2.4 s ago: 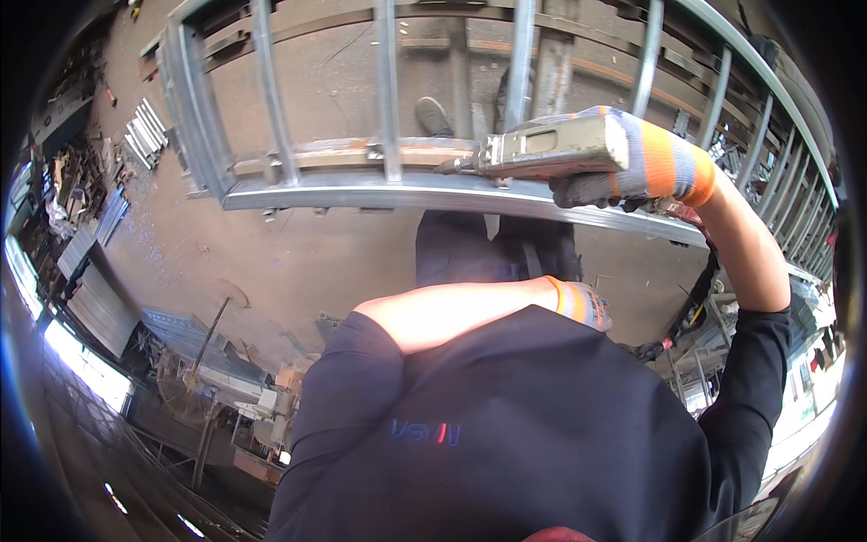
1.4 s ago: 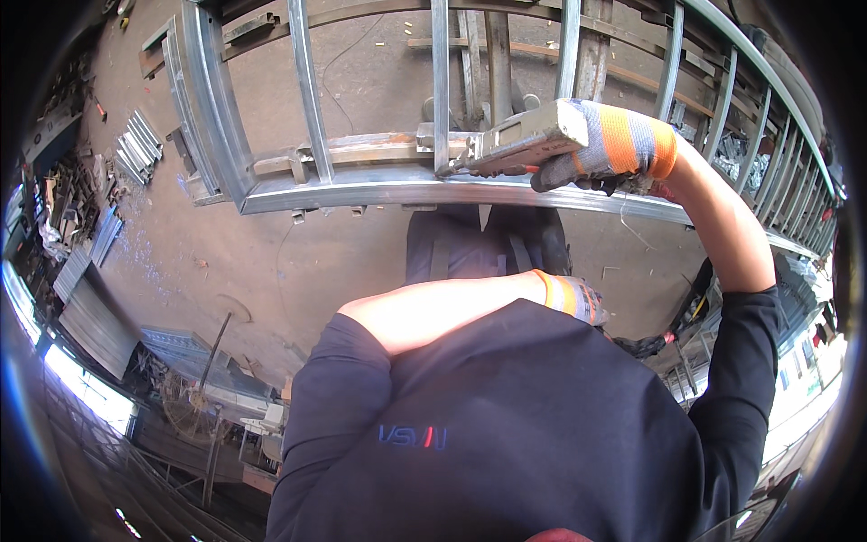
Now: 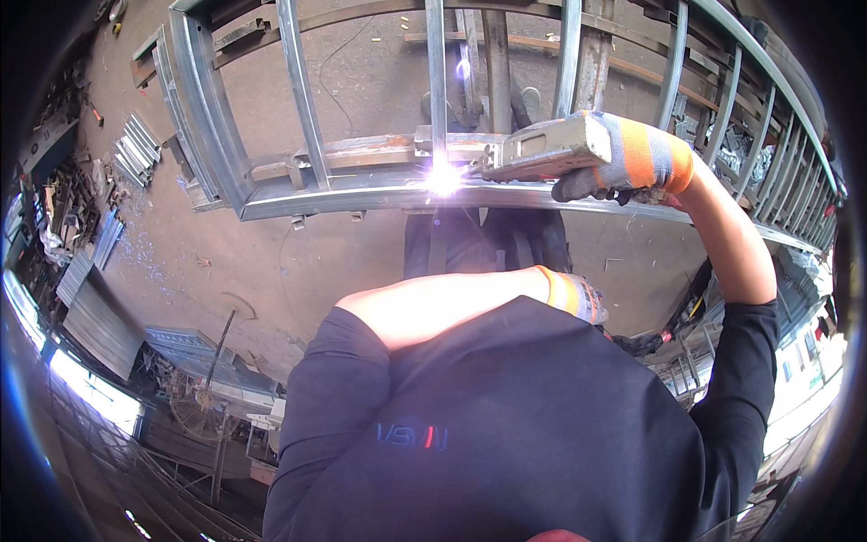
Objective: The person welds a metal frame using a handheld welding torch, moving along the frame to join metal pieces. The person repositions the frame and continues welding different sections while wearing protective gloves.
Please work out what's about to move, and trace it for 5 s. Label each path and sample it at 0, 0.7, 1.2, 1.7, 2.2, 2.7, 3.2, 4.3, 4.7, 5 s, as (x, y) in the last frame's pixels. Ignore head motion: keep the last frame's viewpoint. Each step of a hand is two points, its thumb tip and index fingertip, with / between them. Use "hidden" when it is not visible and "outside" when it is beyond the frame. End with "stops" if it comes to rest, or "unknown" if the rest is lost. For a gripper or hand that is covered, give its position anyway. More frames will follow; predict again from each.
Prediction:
handheld silver welding torch: (542, 149) (344, 156) (319, 160) (310, 165) (317, 161) (316, 157) (558, 282) (468, 413) (424, 416) (385, 417)
left hand: (583, 331)/(585, 321) (521, 341)/(525, 329) (509, 340)/(515, 331) (512, 343)/(519, 331) (516, 344)/(526, 333) (518, 344)/(524, 333) (486, 329)/(518, 307) (322, 384)/(324, 369) (235, 349)/(239, 333) (186, 326)/(191, 310)
right hand: (572, 199)/(526, 166) (360, 201)/(366, 170) (332, 202)/(331, 174) (321, 207)/(318, 181) (330, 199)/(331, 171) (329, 200)/(321, 170) (547, 340)/(554, 244) (442, 422)/(456, 414) (250, 376)/(256, 365) (190, 370)/(193, 357)

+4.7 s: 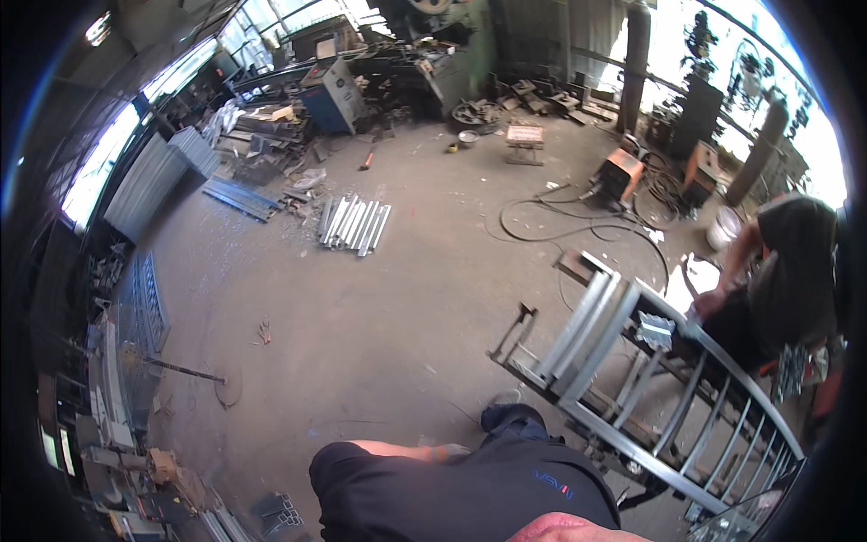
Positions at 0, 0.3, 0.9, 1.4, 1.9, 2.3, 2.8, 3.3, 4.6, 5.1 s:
handheld silver welding torch: outside (625, 535) (623, 491) outside hidden (716, 541) hidden hidden (711, 481) (664, 358)
decorative scalloped metal plate: (656, 331) (656, 331) (656, 331) (669, 325) (669, 328) (648, 336) (648, 462) (709, 454) (633, 352) (628, 336)
left hand: (471, 460)/(474, 454) (474, 402)/(477, 399) (489, 414)/(487, 413) (696, 344)/(690, 327) (691, 355)/(693, 342) (681, 339)/(680, 341) (677, 476)/(677, 477) (733, 456)/(727, 469) (644, 344)/(643, 352) (636, 323)/(639, 328)
right hand: (589, 466)/(599, 461) (581, 423)/(591, 419) (621, 520)/(629, 517) outside unknown

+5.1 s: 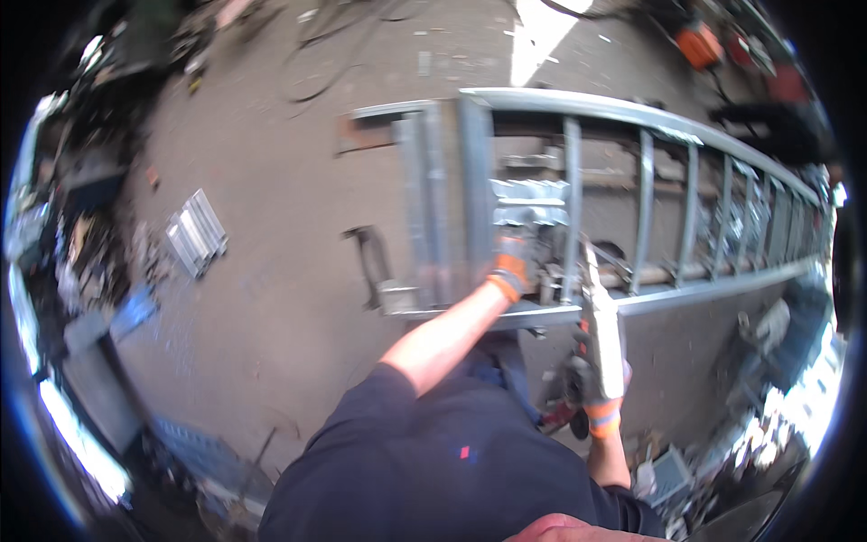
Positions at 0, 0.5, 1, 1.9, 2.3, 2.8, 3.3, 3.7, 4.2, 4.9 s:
handheld silver welding torch: (603, 336) (592, 284) (584, 255) (576, 251) (573, 240) (568, 237) stops
decorative scalloped metal plate: (528, 202) (538, 185) (532, 178) (532, 176) (535, 173) (532, 175) stops
left hand: (531, 214)/(540, 215) (542, 193)/(542, 195) (560, 204)/(551, 199) (542, 189)/(548, 192) (548, 184)/(556, 190) (547, 186)/(550, 193) (540, 184)/(547, 193) (541, 184)/(549, 202) (542, 205)/(543, 196) (544, 193)/(546, 197)
right hand: (577, 365)/(581, 339) (578, 310)/(587, 281) (564, 279)/(568, 253) (559, 270)/(566, 247) (563, 260)/(571, 235) (557, 256)/(568, 231) stops

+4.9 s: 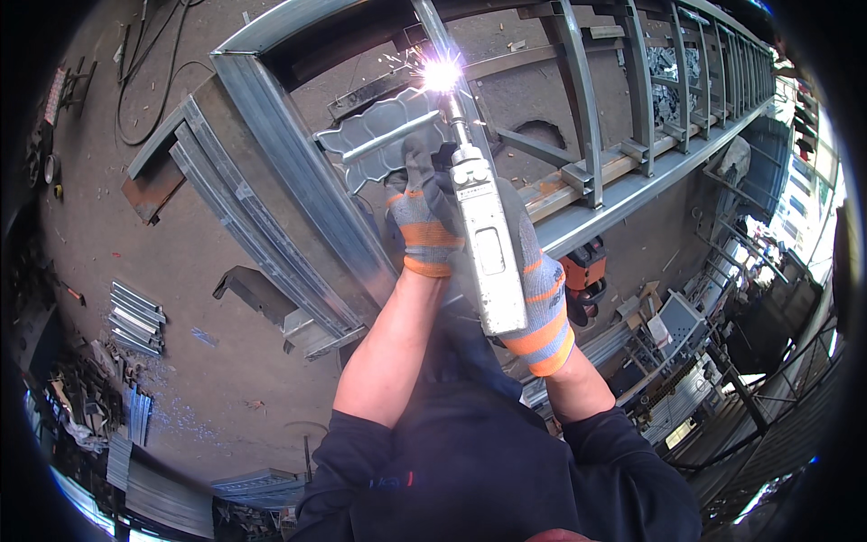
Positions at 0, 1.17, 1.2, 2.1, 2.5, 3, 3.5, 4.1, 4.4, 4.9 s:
handheld silver welding torch: (486, 241) (505, 293) (505, 294) (493, 295) (494, 299) (497, 299) (499, 314) (489, 261) (478, 238) (469, 234)
decorative scalloped metal plate: (387, 138) (393, 131) (393, 132) (388, 136) (389, 135) (391, 136) (387, 134) (400, 127) stops
left hand: (426, 153)/(435, 152) (407, 153)/(415, 147) (407, 153)/(414, 148) (404, 157)/(420, 154) (406, 158)/(415, 153) (404, 162)/(418, 155) (389, 168)/(401, 153) (405, 210)/(422, 184) (394, 230)/(427, 191) (378, 216)/(420, 183)
right hand: (475, 286)/(482, 232) (492, 325)/(498, 284) (491, 325)/(499, 282) (478, 329)/(485, 283) (479, 330)/(483, 292) (483, 336)/(483, 295) (481, 339)/(485, 299) (477, 317)/(471, 238) (477, 298)/(460, 211) (473, 294)/(457, 222)

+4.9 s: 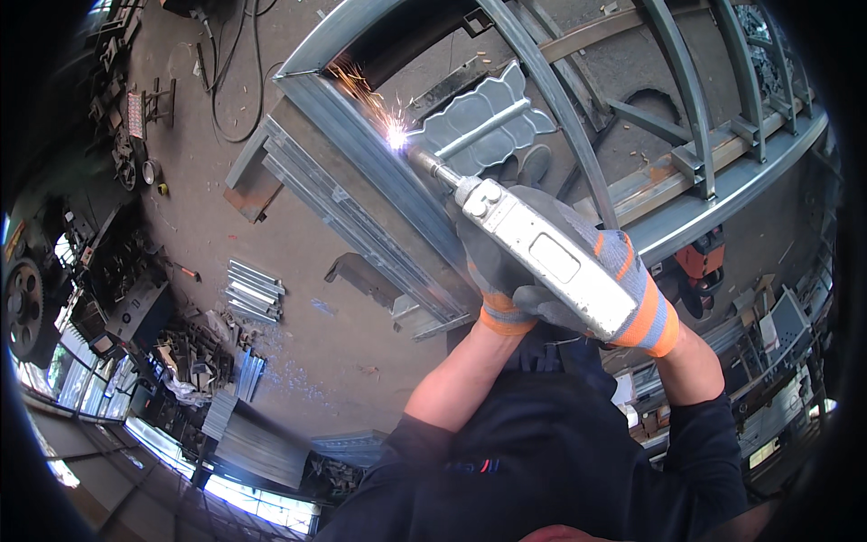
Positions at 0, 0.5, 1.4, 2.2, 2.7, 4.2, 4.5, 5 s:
handheld silver welding torch: (543, 252) (543, 258) (534, 265) (599, 295) (598, 284) (600, 282) (640, 303) hidden
left hand: (466, 225)/(507, 189) (465, 223)/(505, 191) (459, 233)/(495, 178) (518, 274)/(536, 233) (536, 274)/(537, 229) (541, 274)/(533, 227) (539, 308)/(548, 249) unknown
right hand: (544, 311)/(531, 240) (547, 313)/(535, 246) (535, 324)/(524, 228) (586, 343)/(579, 274) (585, 336)/(575, 258) (591, 330)/(576, 255) (620, 348)/(623, 283) unknown

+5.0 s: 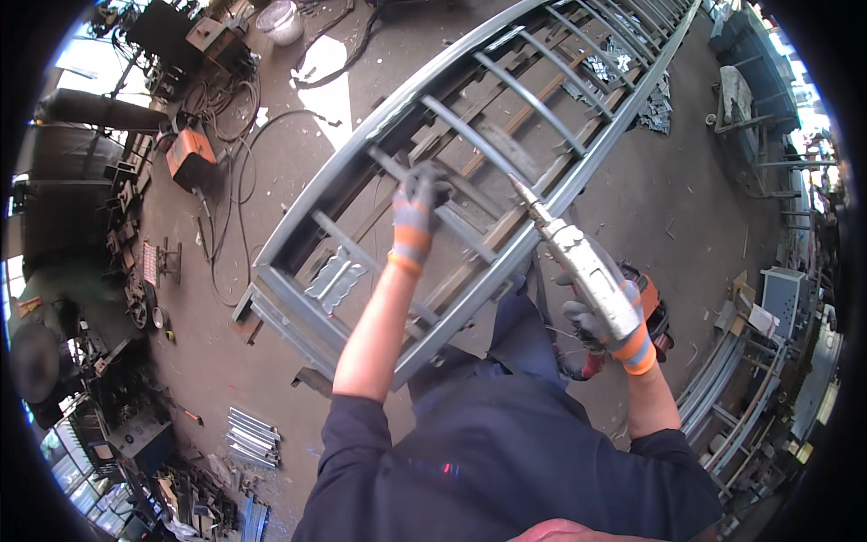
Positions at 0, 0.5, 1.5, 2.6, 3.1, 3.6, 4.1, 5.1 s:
handheld silver welding torch: (587, 275) (715, 197) (514, 131) (474, 136) (465, 133) (463, 135) (464, 135) (467, 141)
decorative scalloped metal plate: (394, 125) (450, 110) (443, 128) (440, 151) stops
left hand: (426, 169)/(428, 162) (437, 98)/(455, 90) (466, 140)/(465, 143) (458, 182)/(468, 183) (464, 177)/(473, 176) (469, 175)/(476, 175) stops
right hand: (582, 314)/(573, 260) (716, 224)/(703, 172) (513, 150)/(496, 132) (481, 146)/(465, 133) (468, 146)/(452, 130) (467, 146)/(452, 132) (469, 149)/(452, 131) (478, 152)/(459, 137)

